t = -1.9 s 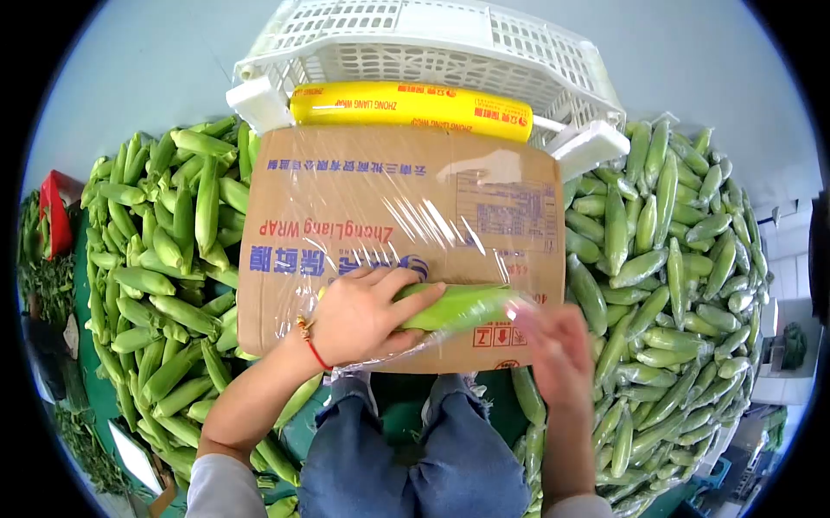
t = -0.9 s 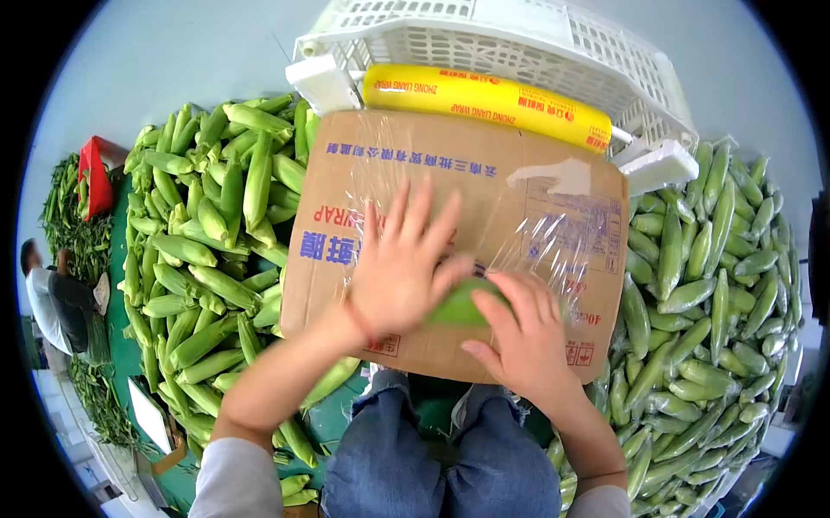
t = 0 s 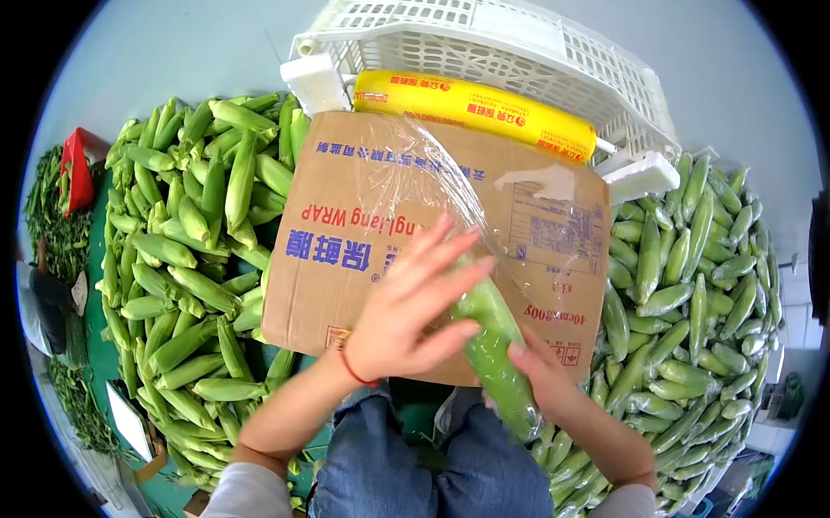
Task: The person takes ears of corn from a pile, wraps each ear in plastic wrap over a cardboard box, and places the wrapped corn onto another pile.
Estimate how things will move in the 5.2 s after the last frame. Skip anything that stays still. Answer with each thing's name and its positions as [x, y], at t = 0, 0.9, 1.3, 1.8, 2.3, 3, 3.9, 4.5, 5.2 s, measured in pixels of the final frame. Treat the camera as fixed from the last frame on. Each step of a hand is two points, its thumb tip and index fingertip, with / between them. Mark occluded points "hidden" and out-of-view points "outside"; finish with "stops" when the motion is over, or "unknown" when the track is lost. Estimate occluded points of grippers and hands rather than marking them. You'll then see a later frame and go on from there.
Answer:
green ear of corn: [495, 350] [487, 353] [598, 307] [623, 230] stops
green ear of corn: hidden hidden hidden hidden [267, 263] [327, 266] [450, 278] [461, 271] [436, 248]
left hand: [449, 287]/[464, 238] [426, 350]/[431, 310] [528, 381]/[566, 334] [368, 225]/[370, 201] [286, 361]/[279, 354] [280, 322]/[265, 274] [418, 227]/[412, 226] [450, 218]/[439, 200] [442, 203]/[451, 155]
right hand: [503, 358]/[477, 352] [621, 285]/[623, 265] [610, 308]/[600, 290] [538, 286]/[543, 268] [560, 358]/[560, 361] [553, 360]/[553, 360] [486, 270]/[494, 265] [454, 309]/[461, 257] [449, 282]/[460, 230]

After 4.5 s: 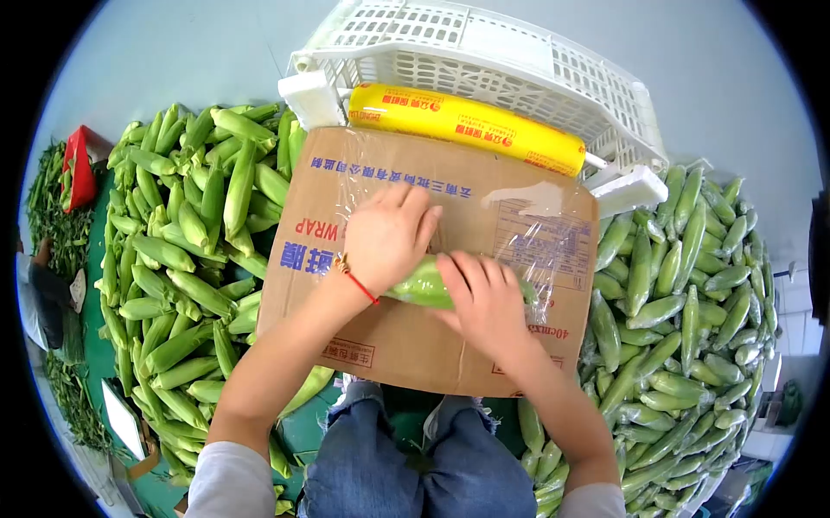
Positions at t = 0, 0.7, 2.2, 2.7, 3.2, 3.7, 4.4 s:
green ear of corn: [447, 282] [425, 260] [483, 336] [630, 256] stops
green ear of corn: [235, 317] [235, 317] [235, 317] [235, 317] [235, 317] [274, 313] [463, 332]
left hand: [434, 232]/[424, 214] [430, 217]/[439, 170] [466, 420]/[483, 345] [412, 330]/[427, 285] [300, 310]/[301, 309] [261, 332]/[254, 303] [411, 357]/[446, 323]
right hand: [438, 319]/[445, 269] [433, 293]/[444, 243] [581, 305]/[596, 263] [637, 287]/[659, 270] [567, 338]/[567, 340] [544, 367]/[544, 369] [550, 379]/[547, 381]

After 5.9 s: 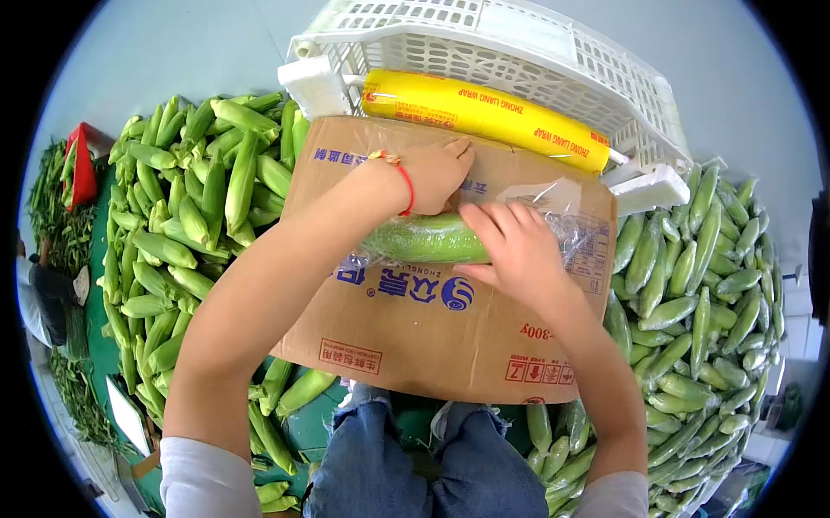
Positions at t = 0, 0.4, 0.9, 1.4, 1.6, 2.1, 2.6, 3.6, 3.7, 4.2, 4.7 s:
green ear of corn: [441, 240] [425, 428] [449, 360] [466, 370] [479, 397] [546, 335] [492, 341] [666, 228] stops
green ear of corn: hidden hidden hidden hidden hidden hidden hidden hidden hidden [257, 342] [269, 315]
left hand: [447, 203]/[468, 152] [458, 217]/[471, 168] [399, 262]/[413, 218] [357, 306]/[384, 319] [418, 393]/[442, 391] [522, 407]/[524, 322] [497, 295]/[488, 248] [376, 236]/[383, 198] [371, 207]/[379, 187] [304, 385]/[297, 379] [268, 343]/[252, 320]
right hand: [461, 276]/[469, 219] [468, 444]/[467, 385] [497, 353]/[399, 376] [561, 378]/[574, 335] [587, 336]/[591, 281] [540, 367]/[531, 319] [503, 420]/[524, 341] [546, 316]/[558, 288] [549, 287]/[556, 271] [548, 391]/[547, 393] [544, 392]/[544, 391]

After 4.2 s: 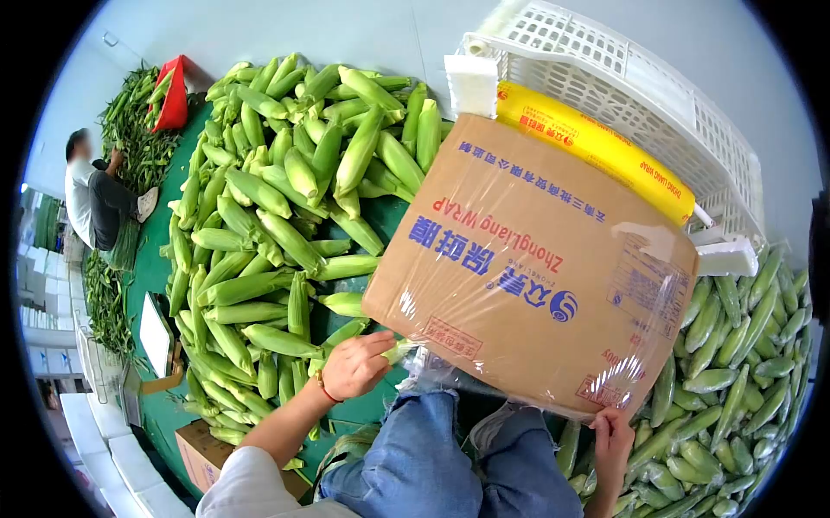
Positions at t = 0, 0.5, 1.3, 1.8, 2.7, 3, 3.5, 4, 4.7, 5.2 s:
green ear of corn: [350, 304] [352, 283] [570, 338] [553, 306] [537, 357] [569, 290] [540, 412] [555, 373] [574, 420] [669, 397]
left hand: [383, 357]/[381, 349] [344, 309]/[334, 283] [537, 363]/[568, 335] [561, 253]/[557, 249] [537, 368]/[552, 323] [569, 250]/[586, 198] [591, 263]/[600, 210] [557, 252]/[562, 237] [501, 390]/[497, 391] [566, 443]/[618, 390]
right hand: [601, 418]/[599, 421] [599, 418]/[598, 417] [585, 362]/[611, 340] [581, 320]/[604, 308] [536, 387]/[563, 348] [555, 321]/[580, 281] [541, 451]/[554, 407] [582, 351]/[499, 360] [677, 383]/[682, 368] [681, 396]/[664, 374]

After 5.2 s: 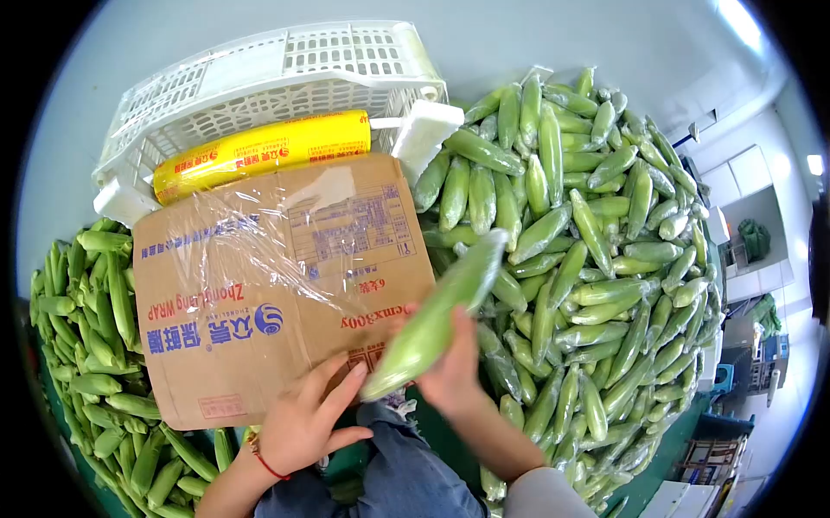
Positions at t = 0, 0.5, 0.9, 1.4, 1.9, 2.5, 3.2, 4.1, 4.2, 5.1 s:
green ear of corn: hidden hidden [172, 459] [195, 445] [263, 356] [232, 338] [221, 301] [228, 397] [234, 386] [491, 380]
left hand: [358, 430]/[343, 360] [202, 355]/[181, 317] [171, 388]/[166, 383] [210, 453]/[185, 445] [283, 382]/[286, 346] [177, 298]/[183, 295] [240, 259]/[229, 207] [154, 322]/[163, 311] [150, 340]/[163, 324] [332, 430]/[325, 382]
right hand: [455, 301]/[423, 294] [360, 287]/[355, 266] [401, 335]/[401, 337] [394, 372]/[393, 369] [381, 400]/[380, 386] [276, 318]/[283, 302] [255, 321]/[240, 276] [261, 414]/[258, 438] [280, 434]/[277, 395] [474, 388]/[499, 338]

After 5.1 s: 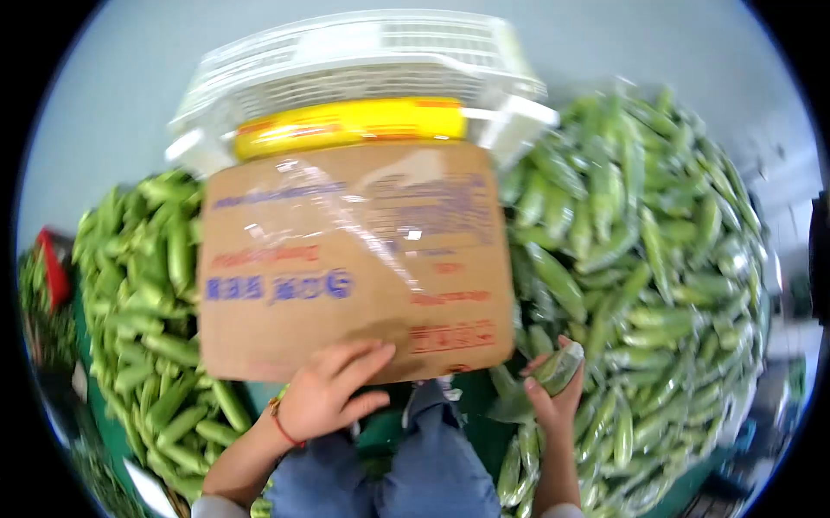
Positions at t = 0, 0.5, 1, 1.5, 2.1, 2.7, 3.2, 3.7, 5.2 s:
green ear of corn: [269, 413] [269, 413] [270, 404] [180, 378] [319, 305] [330, 342] [296, 256] [372, 364] [532, 298]
left hand: [381, 401]/[388, 353] [262, 242]/[259, 224] [286, 426]/[272, 406] [195, 403]/[182, 380] [318, 361]/[309, 333] [328, 356]/[313, 318] [308, 221]/[315, 173] [308, 300]/[303, 259] [400, 398]/[412, 342]
right hand: [526, 385]/[558, 340] [424, 270]/[422, 252] [457, 368]/[458, 366] [449, 364]/[454, 362] [367, 311]/[387, 276] [358, 333]/[384, 309] [323, 280]/[318, 235] [376, 371]/[366, 364] [526, 303]/[504, 293]

